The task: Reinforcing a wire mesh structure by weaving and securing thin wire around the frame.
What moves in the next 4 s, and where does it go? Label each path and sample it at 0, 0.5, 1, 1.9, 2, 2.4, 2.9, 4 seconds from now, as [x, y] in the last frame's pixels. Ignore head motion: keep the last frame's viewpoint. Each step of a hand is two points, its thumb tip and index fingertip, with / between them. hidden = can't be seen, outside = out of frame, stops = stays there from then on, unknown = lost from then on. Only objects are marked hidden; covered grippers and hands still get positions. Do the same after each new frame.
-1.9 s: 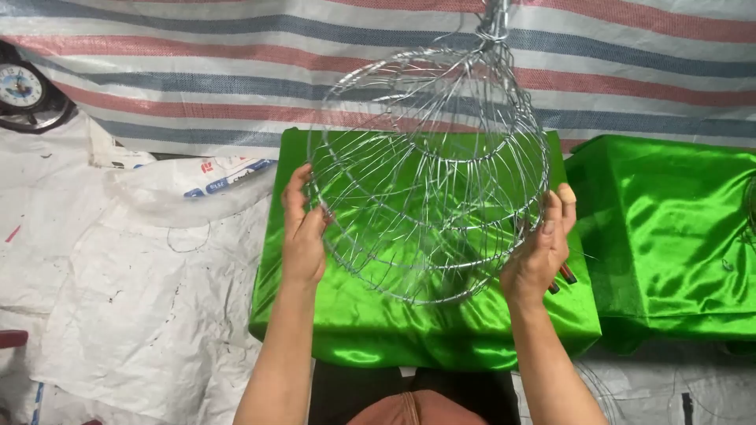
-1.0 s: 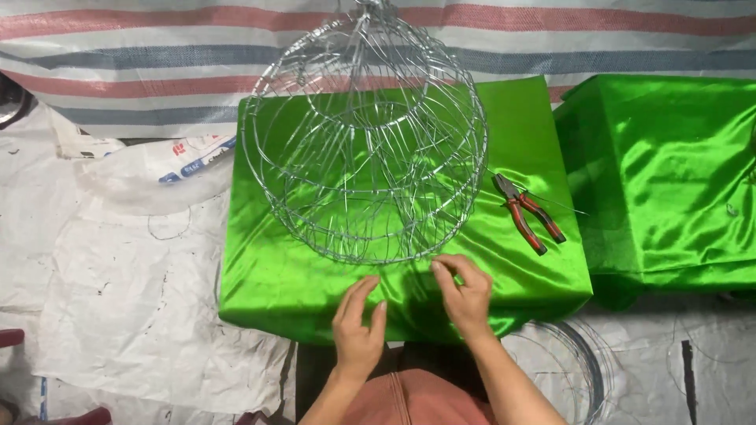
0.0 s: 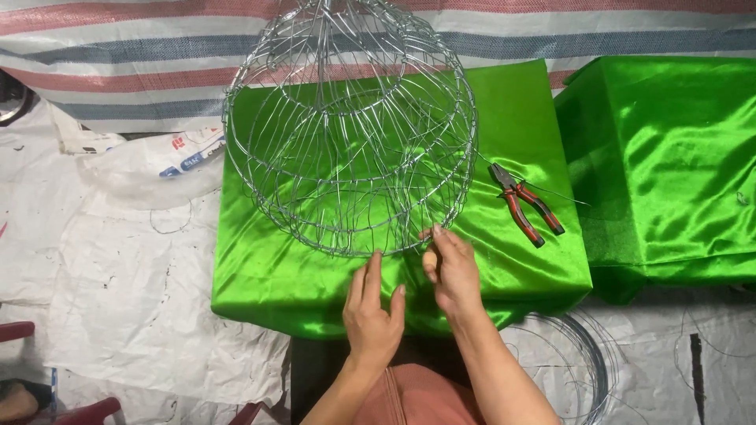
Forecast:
left hand: [401, 285]/[376, 252] [386, 289]/[380, 272] [390, 285]/[374, 257] [391, 280]/[398, 258] [392, 280]/[396, 257] [392, 267]/[391, 251] [396, 274]/[389, 257] [401, 255]/[395, 253]
right hand: [436, 228]/[422, 238] [442, 228]/[427, 233] [416, 256]/[407, 253] [422, 247]/[419, 247] [422, 246]/[419, 248] [418, 248]/[412, 250] [416, 252]/[413, 252] [419, 262]/[420, 253]

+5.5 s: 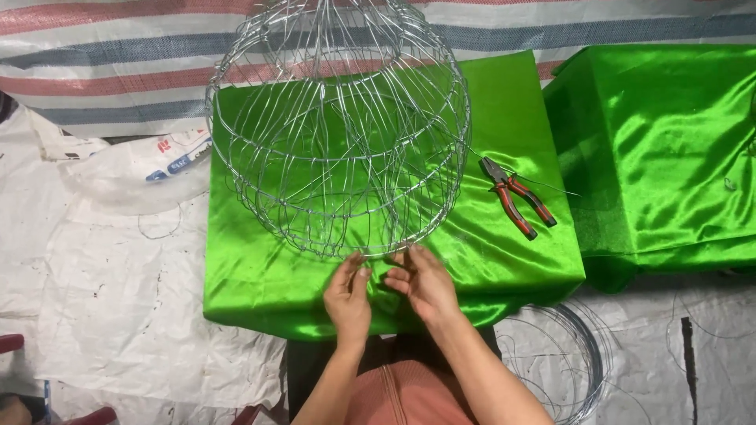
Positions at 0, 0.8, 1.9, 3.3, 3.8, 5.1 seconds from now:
left hand: [363, 272]/[356, 252] [381, 260]/[376, 250] [377, 252]/[374, 247] [373, 260]/[378, 247] [364, 275]/[362, 261] [391, 254]/[385, 249]

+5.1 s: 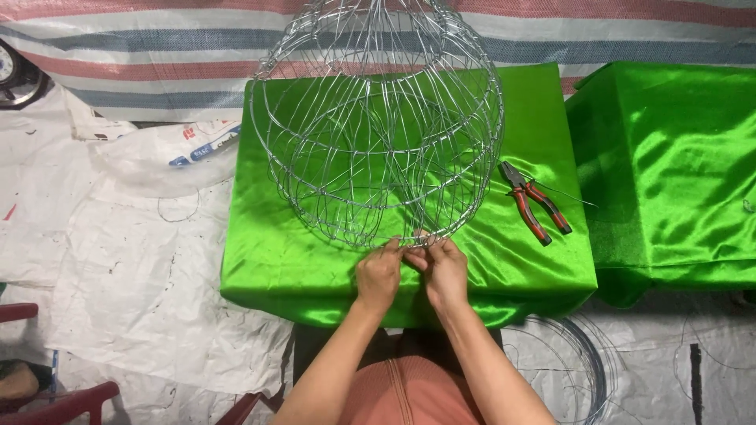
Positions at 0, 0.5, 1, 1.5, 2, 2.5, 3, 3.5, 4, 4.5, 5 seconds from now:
left hand: [407, 248]/[400, 243] [394, 263]/[390, 241] [376, 258]/[372, 239] [382, 262]/[373, 245] [374, 236]/[355, 215] [380, 227]/[358, 205] [371, 228]/[359, 203] [365, 221]/[334, 196] [362, 219]/[335, 223] [360, 225]/[334, 218] [354, 225]/[329, 207]
right hand: [431, 245]/[428, 243] [431, 243]/[428, 240] [433, 242]/[430, 240] [435, 241]/[430, 241] [433, 260]/[430, 249] [386, 213]/[397, 222] [388, 216]/[407, 224] stops

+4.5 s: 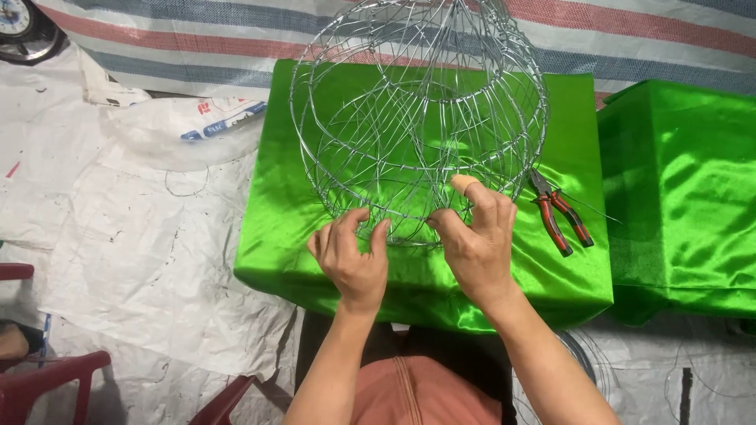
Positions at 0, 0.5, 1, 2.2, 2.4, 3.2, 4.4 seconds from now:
left hand: [391, 218]/[366, 209] [386, 217]/[364, 197] [386, 215]/[373, 194] [421, 199]/[371, 182] [413, 193]/[376, 177] [386, 258]/[389, 249] [393, 266]/[391, 247]
right hand: [427, 213]/[442, 223] [427, 213]/[441, 221] [426, 214]/[440, 224] [423, 216]/[441, 229] [424, 217]/[444, 226] [450, 229]/[449, 234] [425, 280]/[421, 271]

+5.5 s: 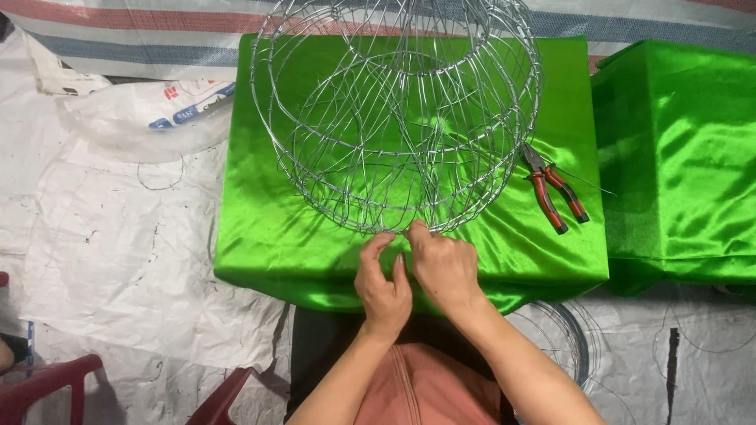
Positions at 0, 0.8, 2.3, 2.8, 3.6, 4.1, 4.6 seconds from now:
dome-shaped silver wire cage: [395, 98] [393, 96] [385, 83] [383, 94] [386, 96] stops
left hand: [397, 256]/[386, 236] [389, 259]/[386, 229] [400, 253]/[375, 233] [413, 258]/[412, 233] [403, 243]/[403, 237] [403, 240]/[407, 239] [382, 249]/[373, 229]
right hand: [410, 238]/[416, 236] [420, 237]/[414, 237] [449, 225]/[444, 221] [437, 229]/[438, 229] [440, 232]/[442, 233] stops

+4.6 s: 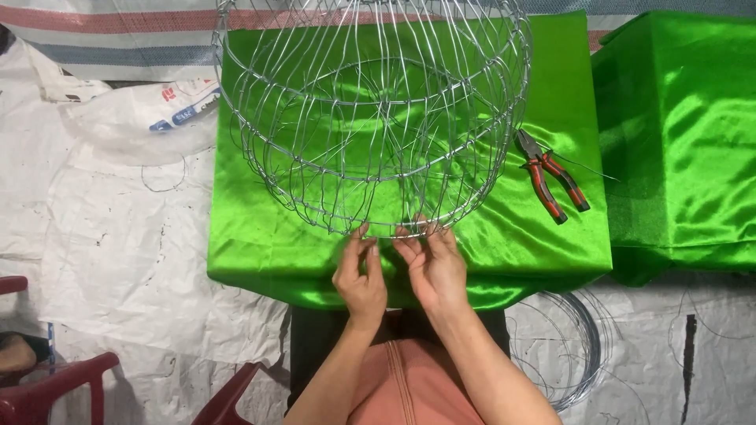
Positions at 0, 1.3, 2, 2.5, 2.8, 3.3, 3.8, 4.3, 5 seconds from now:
dome-shaped silver wire cage: [372, 92] [362, 98] [363, 98] [365, 109] [365, 109] [365, 109] [361, 106] [366, 108] [368, 108]
left hand: [371, 246]/[361, 227] [381, 248]/[381, 228] [373, 258]/[366, 242] [380, 270]/[366, 252] [396, 279]/[369, 242] [402, 280]/[371, 238] [390, 267]/[372, 238] [395, 256]/[389, 239] [421, 249]/[401, 231]
right hand: [434, 227]/[434, 228] [425, 232]/[426, 233] [432, 231]/[431, 231] [418, 275]/[419, 265] [405, 264]/[410, 244] [437, 254]/[424, 250] [458, 237]/[442, 240] [459, 232]/[451, 233] [463, 230]/[458, 236]

